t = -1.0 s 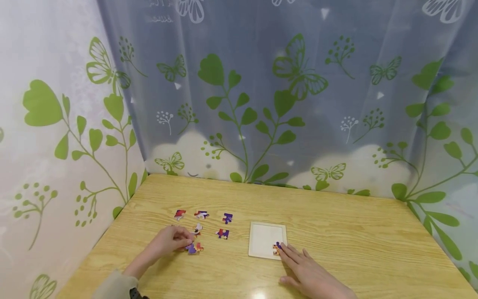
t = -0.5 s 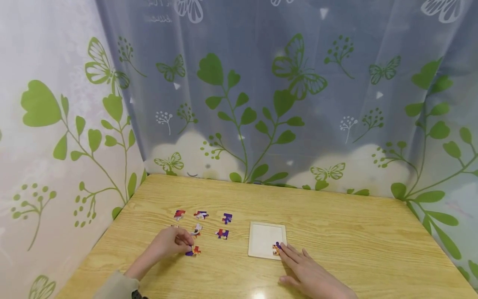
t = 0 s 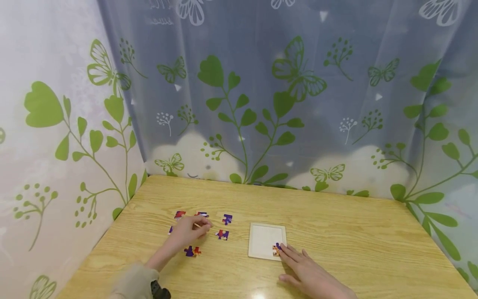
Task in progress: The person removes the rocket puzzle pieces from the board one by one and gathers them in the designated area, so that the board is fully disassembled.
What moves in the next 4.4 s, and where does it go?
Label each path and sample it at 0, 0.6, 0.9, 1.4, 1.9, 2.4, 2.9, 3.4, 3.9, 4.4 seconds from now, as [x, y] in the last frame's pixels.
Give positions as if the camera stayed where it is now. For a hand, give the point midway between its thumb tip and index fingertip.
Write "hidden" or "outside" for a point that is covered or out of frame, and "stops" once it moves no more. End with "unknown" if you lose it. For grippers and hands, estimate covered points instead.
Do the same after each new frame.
purple and orange corner puzzle piece: [277, 250] [277, 250] [277, 250] [277, 250] [277, 250] [278, 249] [278, 250] [271, 246] [245, 235] [223, 246]
left hand: [213, 222] [248, 225] [256, 227] [268, 232] [276, 242] [277, 244] [277, 237] [270, 233] [246, 222] [227, 233]
right hand: [275, 255] [276, 255] [276, 254] [282, 256] [284, 258] stops

